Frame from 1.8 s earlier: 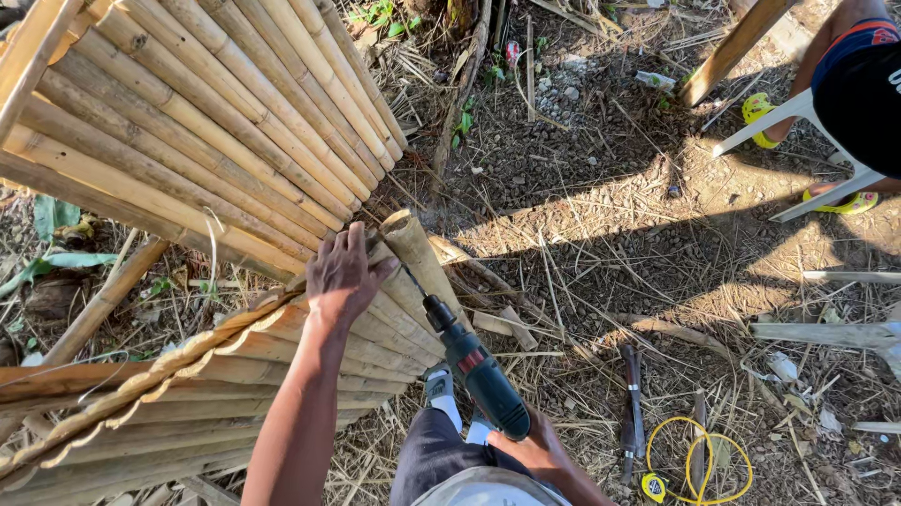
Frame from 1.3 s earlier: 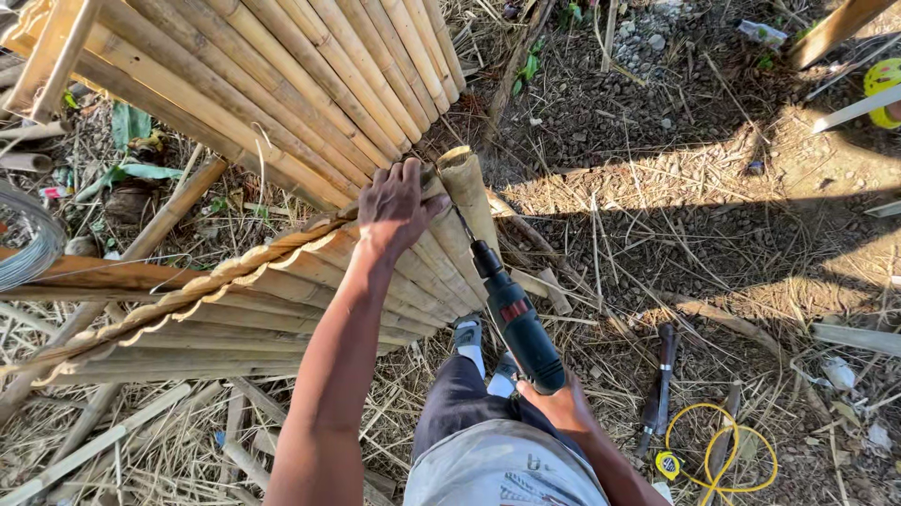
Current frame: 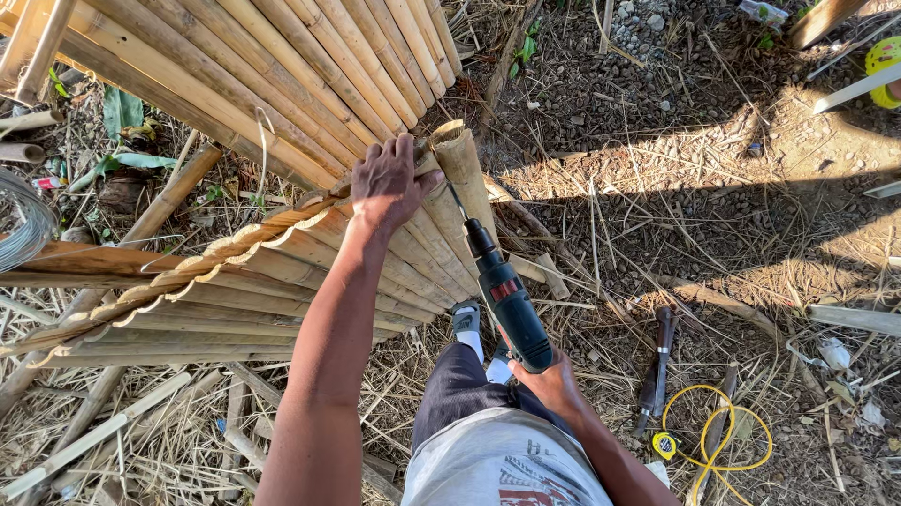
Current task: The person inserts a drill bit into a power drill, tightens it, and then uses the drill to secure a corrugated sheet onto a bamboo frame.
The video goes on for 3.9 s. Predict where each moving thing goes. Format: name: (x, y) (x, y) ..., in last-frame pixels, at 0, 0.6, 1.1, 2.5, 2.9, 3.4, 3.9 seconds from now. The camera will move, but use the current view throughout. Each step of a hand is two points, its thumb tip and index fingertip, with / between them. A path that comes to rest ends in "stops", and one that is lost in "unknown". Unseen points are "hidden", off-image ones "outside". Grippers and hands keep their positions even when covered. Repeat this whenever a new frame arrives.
dark teal power drill: (508, 297) (502, 295) (502, 294) (500, 294) (499, 295) (491, 301) (491, 302)
right hand: (511, 366)/(517, 355) (508, 366)/(513, 351) (506, 363)/(513, 343) (504, 360)/(510, 350) (504, 359)/(509, 348) (500, 367)/(504, 339) (499, 368)/(502, 346)

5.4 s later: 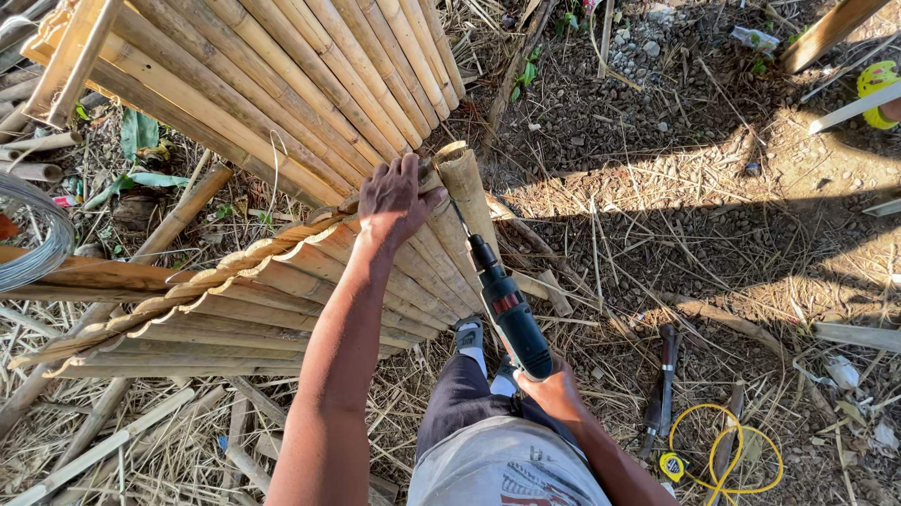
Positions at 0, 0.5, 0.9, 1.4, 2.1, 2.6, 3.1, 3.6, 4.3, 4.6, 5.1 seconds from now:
right hand: (517, 375)/(520, 361) (516, 374)/(522, 362) (517, 372)/(522, 359) (516, 373)/(522, 359) (520, 377)/(521, 355) (517, 379)/(518, 355) (516, 383)/(522, 375) (519, 382)/(524, 370) (518, 384)/(524, 371) (518, 386)/(524, 374) (525, 381)/(535, 374)

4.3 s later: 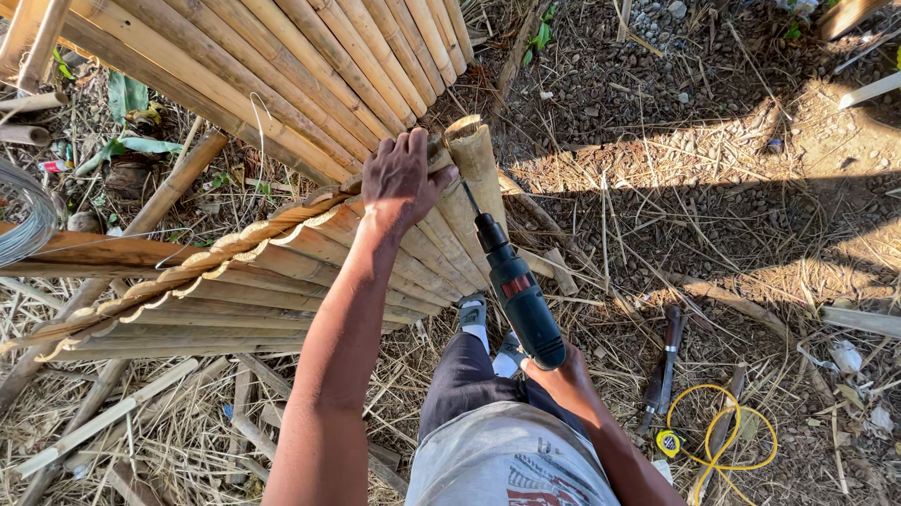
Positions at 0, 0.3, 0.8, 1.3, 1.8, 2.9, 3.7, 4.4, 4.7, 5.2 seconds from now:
left hand: (458, 175)/(422, 142) (457, 174)/(420, 134) (457, 178)/(420, 139) (460, 179)/(422, 123) (458, 161)/(418, 138) (462, 165)/(424, 135) (464, 168)/(428, 140) stops

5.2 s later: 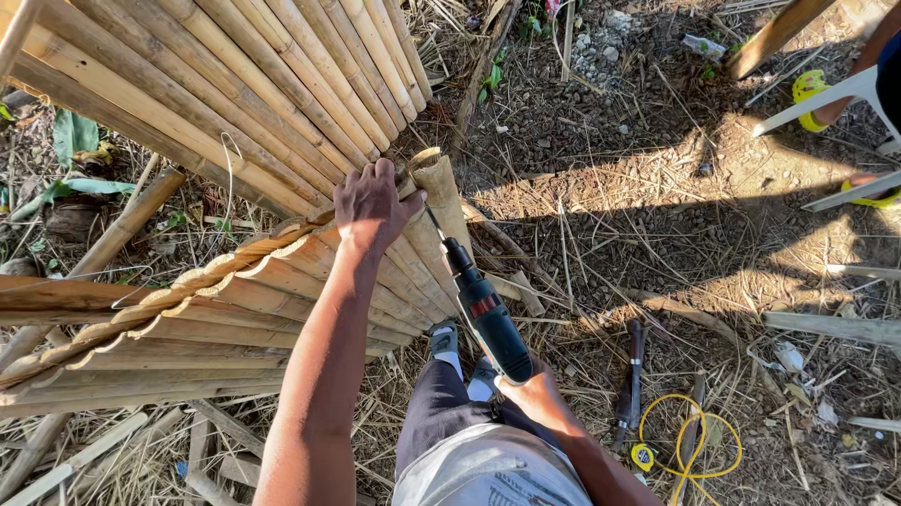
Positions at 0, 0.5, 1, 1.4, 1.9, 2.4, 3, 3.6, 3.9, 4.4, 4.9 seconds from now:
corrugated split-bamboo panel: (253, 323) (253, 323) (251, 324) (247, 327) (246, 325) (249, 299) (247, 275) (239, 266) (238, 267) (242, 268) (238, 283)
left hand: (427, 198)/(391, 175) (427, 200)/(389, 177) (423, 198)/(383, 173) (423, 196)/(385, 175) (423, 194)/(385, 178) (415, 202)/(387, 169) (413, 202)/(387, 178) (412, 203)/(385, 175) (414, 208)/(385, 176) (412, 216)/(385, 175) (410, 213)/(382, 157)
right hand: (498, 382)/(505, 376) (496, 381)/(503, 372) (495, 380)/(499, 370) (498, 378)/(505, 369) (496, 373)/(505, 369) (506, 384)/(515, 372) (503, 372)/(510, 358) (499, 374)/(510, 363) (498, 375)/(507, 365) (500, 373)/(508, 352) (501, 373)/(509, 359)

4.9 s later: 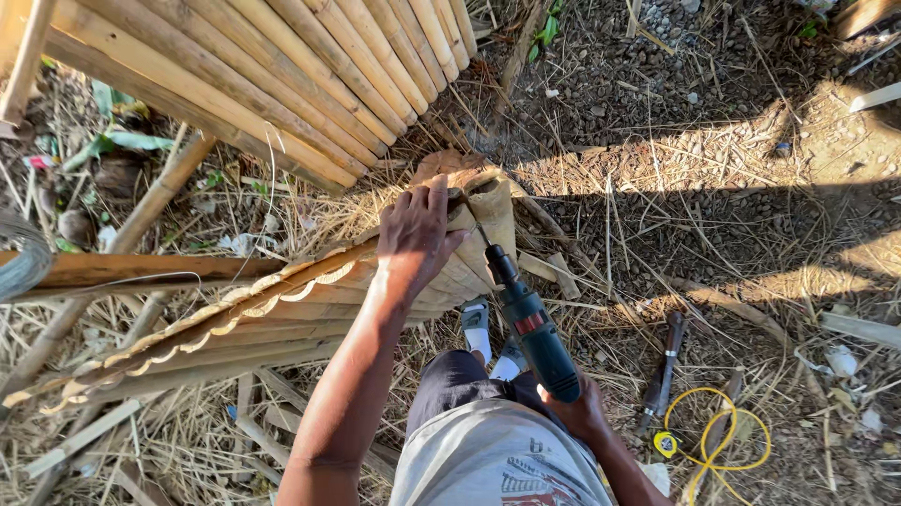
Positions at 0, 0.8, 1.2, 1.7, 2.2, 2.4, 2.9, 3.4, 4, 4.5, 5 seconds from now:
dark teal power drill: (531, 326) (526, 301) (516, 299) (516, 300) (517, 297) (520, 294) stops
left hand: (466, 238)/(441, 177) (476, 222)/(450, 178) (472, 220)/(444, 166) (472, 219)/(443, 165) (474, 217)/(443, 166) (473, 213)/(444, 155) (471, 214)/(440, 169) stops
right hand: (544, 392)/(553, 377) (537, 376)/(541, 359) (527, 373)/(531, 345) (528, 376)/(532, 347) (527, 372)/(530, 350) (527, 369)/(537, 367) (532, 366)/(541, 365) (533, 359)/(543, 357) stops

